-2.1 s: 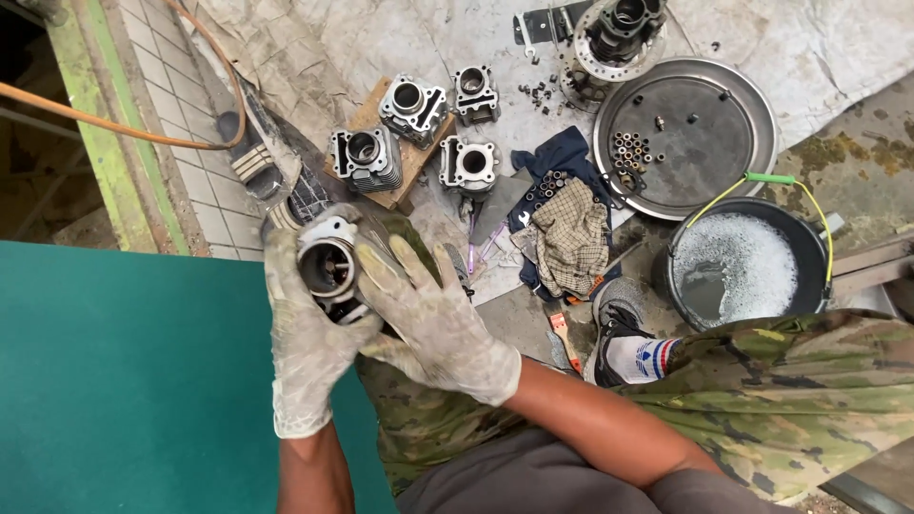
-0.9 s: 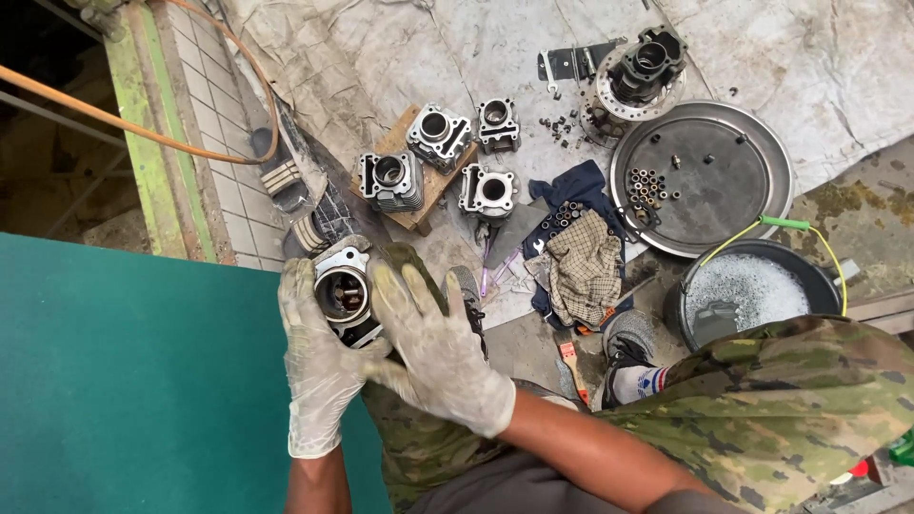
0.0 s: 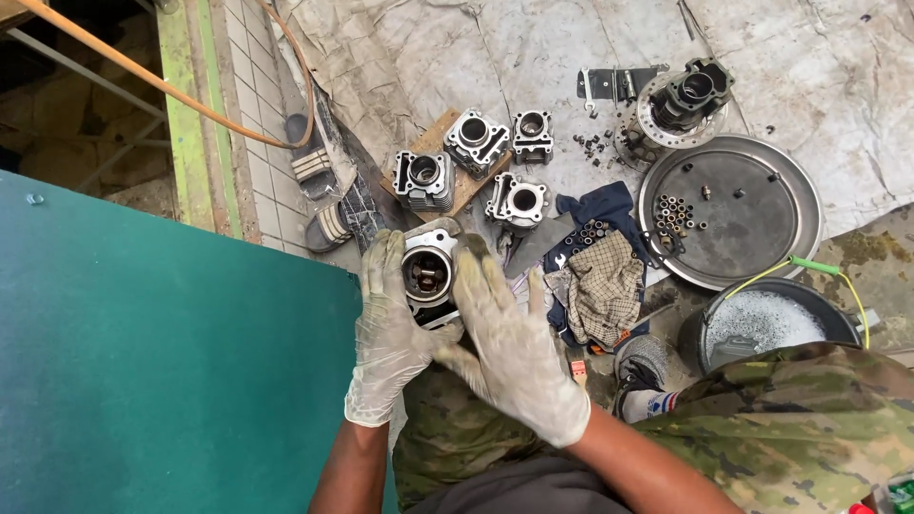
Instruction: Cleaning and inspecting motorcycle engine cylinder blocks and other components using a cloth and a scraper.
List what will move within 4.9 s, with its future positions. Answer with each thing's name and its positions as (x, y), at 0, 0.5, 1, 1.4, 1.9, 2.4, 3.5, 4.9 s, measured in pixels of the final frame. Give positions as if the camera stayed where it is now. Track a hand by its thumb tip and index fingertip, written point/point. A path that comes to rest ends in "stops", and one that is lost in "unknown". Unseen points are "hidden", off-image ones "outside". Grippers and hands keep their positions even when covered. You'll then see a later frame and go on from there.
silver engine cylinder block: (431, 274) (443, 276) (438, 270) (407, 284) (405, 289) (412, 283) (420, 282) (427, 282)
gray sandpaper piece: (473, 246) (448, 219) (437, 227) (429, 232) (435, 248) (497, 285) (410, 219) (415, 215)
left hand: (454, 319)/(400, 236) (468, 313)/(416, 231) (467, 320)/(406, 231) (440, 334)/(381, 247) (432, 345)/(376, 249) (441, 337)/(377, 243) (447, 319)/(393, 236) (452, 327)/(404, 238)
right hand: (431, 351)/(450, 269) (441, 302)/(447, 222) (441, 320)/(453, 244) (404, 327)/(417, 245) (411, 339)/(417, 264) (501, 287)/(488, 271) (410, 285)/(405, 213) (406, 268)/(400, 212)

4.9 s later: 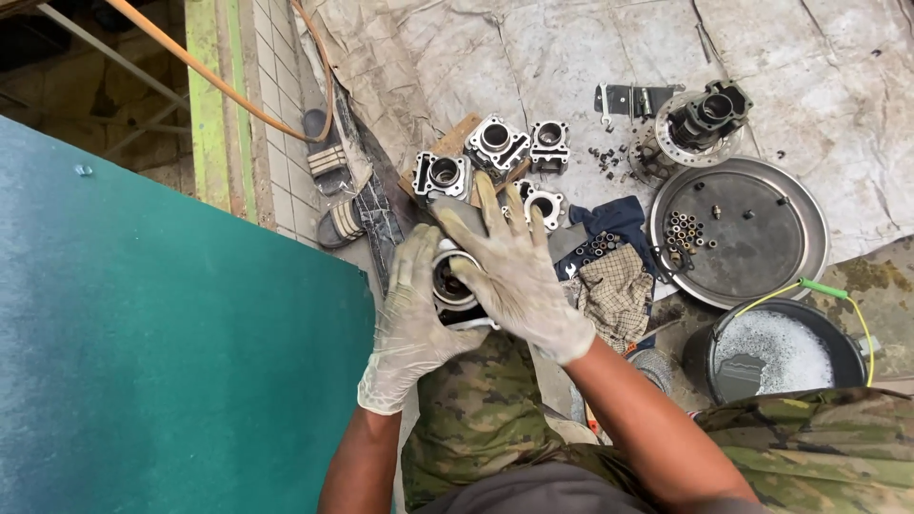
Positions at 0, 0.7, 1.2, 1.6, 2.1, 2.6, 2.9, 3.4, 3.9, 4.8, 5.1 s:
silver engine cylinder block: (458, 281) (458, 274) (456, 283) (454, 278) (458, 276) (464, 271) (464, 268) (470, 280) (479, 287) (470, 272) (473, 279)
gray sandpaper piece: (456, 214) hidden hidden hidden (492, 282) (497, 266) (500, 255) (569, 261) (513, 258) (498, 231) (493, 223)
left hand: (479, 328)/(440, 237) (484, 328)/(433, 233) (477, 339)/(438, 235) (479, 329)/(429, 234) (488, 320)/(424, 231) (497, 322)/(429, 232) (486, 318)/(434, 233) (466, 343)/(461, 227) (525, 362)/(438, 266) (489, 323)/(454, 237) (493, 326)/(452, 235)
right hand: (447, 266)/(438, 210) (499, 274)/(497, 224) (467, 294)/(453, 235) (461, 313)/(461, 242) (472, 351)/(482, 274) (463, 325)/(487, 248) (476, 345)/(490, 270) (571, 300)/(563, 283) (489, 306)/(501, 249) (462, 317)/(479, 221) (464, 332)/(487, 233)

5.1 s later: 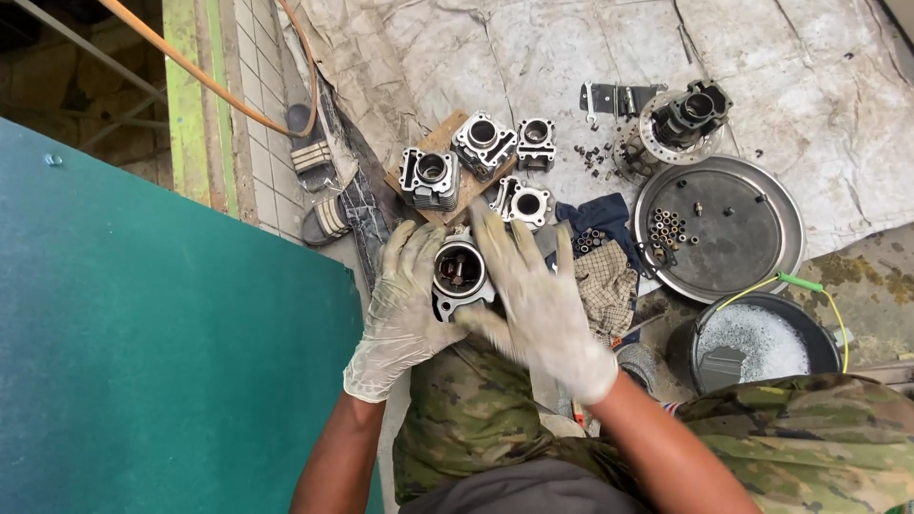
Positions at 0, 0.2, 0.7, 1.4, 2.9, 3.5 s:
gray sandpaper piece: (481, 217) (472, 217) (489, 254) (444, 203) (480, 205) (500, 225)
left hand: (482, 321)/(440, 230) (474, 309)/(435, 228) (478, 321)/(434, 236) (474, 322)/(440, 237) (463, 249)/(429, 215) (473, 247)/(438, 213)
right hand: (453, 327)/(475, 228) (453, 329)/(468, 229) (471, 368)/(484, 271) (457, 276)/(446, 206) (468, 286)/(481, 207) (473, 307)/(503, 227)

